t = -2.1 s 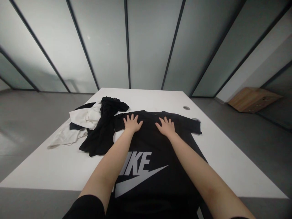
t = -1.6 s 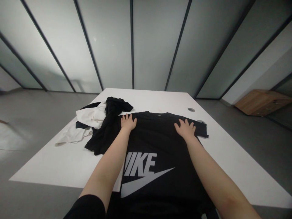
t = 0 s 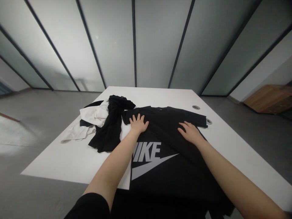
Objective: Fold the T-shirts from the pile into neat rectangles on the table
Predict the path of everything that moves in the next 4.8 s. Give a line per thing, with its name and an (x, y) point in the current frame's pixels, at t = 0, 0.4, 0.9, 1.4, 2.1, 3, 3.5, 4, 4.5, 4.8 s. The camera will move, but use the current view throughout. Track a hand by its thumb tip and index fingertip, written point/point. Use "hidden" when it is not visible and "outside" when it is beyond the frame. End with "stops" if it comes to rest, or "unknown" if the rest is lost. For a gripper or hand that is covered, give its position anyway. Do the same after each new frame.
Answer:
black Nike T-shirt: (165, 148) (165, 148) (164, 147) (166, 148) (166, 149) (159, 149) stops
left hand: (148, 121)/(143, 116) (149, 121)/(144, 115) (147, 120)/(142, 114) (132, 115)/(129, 114) (136, 114)/(137, 110) (131, 112)/(129, 107) (128, 111)/(127, 106) (135, 114)/(135, 113) (140, 120)/(140, 115) (142, 122)/(140, 116)
right hand: (178, 128)/(179, 124) (179, 127)/(181, 123) (168, 122)/(170, 117) (171, 123)/(172, 120) (171, 124)/(172, 120) (165, 124)/(166, 119) (163, 124)/(165, 119) (164, 124)/(165, 120) (163, 121)/(164, 119) (144, 123)/(144, 116)

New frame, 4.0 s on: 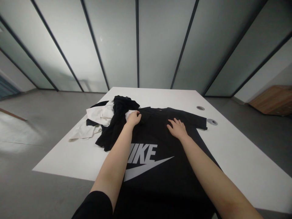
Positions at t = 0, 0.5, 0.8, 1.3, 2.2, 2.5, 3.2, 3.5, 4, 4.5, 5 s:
black Nike T-shirt: (163, 149) (163, 149) (163, 150) (167, 156) (167, 156) (166, 155) (165, 150) (165, 150) (165, 151) (163, 145) (163, 144)
left hand: (140, 114)/(140, 113) (145, 120)/(144, 115) (146, 122)/(144, 117) (142, 116)/(143, 115) (142, 116)/(141, 113) (142, 111)/(144, 109) (151, 123)/(151, 119) (153, 123)/(151, 118) (155, 127)/(150, 120) (151, 122)/(145, 116) (151, 122)/(145, 116)
right hand: (167, 125)/(169, 120) (167, 122)/(168, 120) (148, 123)/(148, 117) (151, 130)/(150, 124) (146, 140)/(145, 130) (144, 140)/(144, 130) (159, 124)/(158, 119) (174, 119)/(176, 115) (159, 128)/(163, 122) (156, 122)/(158, 117) (194, 118)/(199, 118)

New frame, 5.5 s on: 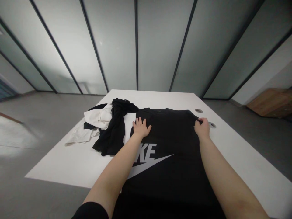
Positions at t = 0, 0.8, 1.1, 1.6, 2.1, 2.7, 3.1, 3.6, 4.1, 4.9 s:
black Nike T-shirt: (162, 149) (162, 150) (166, 160) (166, 164) (166, 164) (166, 164) (166, 164) (166, 164) (166, 165) (165, 162)
left hand: (150, 125)/(144, 119) (151, 127)/(146, 120) (152, 129)/(147, 125) (154, 128)/(149, 121) (154, 128)/(149, 121) (154, 127)/(149, 121) (146, 124)/(140, 119) (147, 124)/(138, 118) (148, 125)/(140, 119) (152, 126)/(143, 120)
right hand: (195, 121)/(195, 119) (175, 126)/(176, 125) (176, 126)/(179, 130) (175, 124)/(177, 120) (173, 122)/(177, 118) (168, 123)/(175, 117) (173, 122)/(175, 119) (173, 120)/(177, 117) (170, 125)/(178, 120) (170, 124)/(175, 120)

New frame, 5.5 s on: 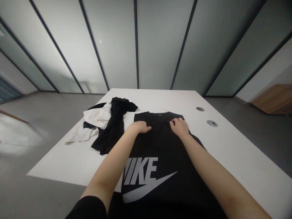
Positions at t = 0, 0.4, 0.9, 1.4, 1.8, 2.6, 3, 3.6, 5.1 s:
black Nike T-shirt: (162, 159) (162, 159) (162, 148) (162, 148) (162, 148) (162, 149) (162, 141) (162, 135) (160, 135)
left hand: (150, 127)/(144, 128) (151, 130)/(145, 128) (153, 128)/(147, 119) (148, 124)/(146, 121) (149, 125)/(145, 119) (153, 128)/(146, 119) (157, 129)/(151, 119) (142, 120)/(139, 116) (151, 123)/(144, 114)
right hand: (171, 122)/(173, 121) (166, 124)/(171, 120) (168, 117)/(172, 114) (168, 119)/(167, 119) (169, 123)/(169, 119) (162, 136)/(164, 127) (158, 129)/(163, 121) (160, 123)/(163, 117) unknown

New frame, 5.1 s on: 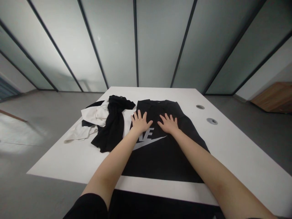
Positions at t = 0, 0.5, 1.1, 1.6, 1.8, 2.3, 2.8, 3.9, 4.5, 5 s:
black Nike T-shirt: (160, 133) (160, 132) (160, 133) (161, 125) (161, 121) (161, 119) (161, 119) (161, 122) (161, 128) (159, 130)
left hand: (151, 121)/(144, 112) (149, 123)/(144, 117) (150, 123)/(144, 117) (158, 129)/(152, 120) (155, 126)/(149, 119) (150, 123)/(146, 116) (153, 126)/(148, 120) (148, 122)/(142, 116) (145, 120)/(140, 117) (143, 120)/(138, 117)

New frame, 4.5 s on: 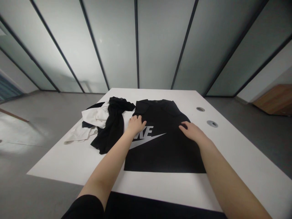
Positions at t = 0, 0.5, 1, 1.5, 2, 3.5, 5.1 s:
black Nike T-shirt: (161, 130) (159, 132) (160, 133) (153, 135) (156, 135) (159, 146) (151, 148)
left hand: (145, 122)/(140, 119) (143, 122)/(138, 119) (144, 121)/(142, 121) (147, 124)/(146, 121) (151, 125)/(148, 123) (166, 123)/(164, 119) (163, 122)/(160, 117)
right hand: (179, 126)/(181, 124) (189, 131)/(193, 129) (185, 128)/(183, 128) (164, 137)/(161, 133) (181, 133)/(178, 135) (185, 133)/(188, 130) (161, 147)/(161, 135)

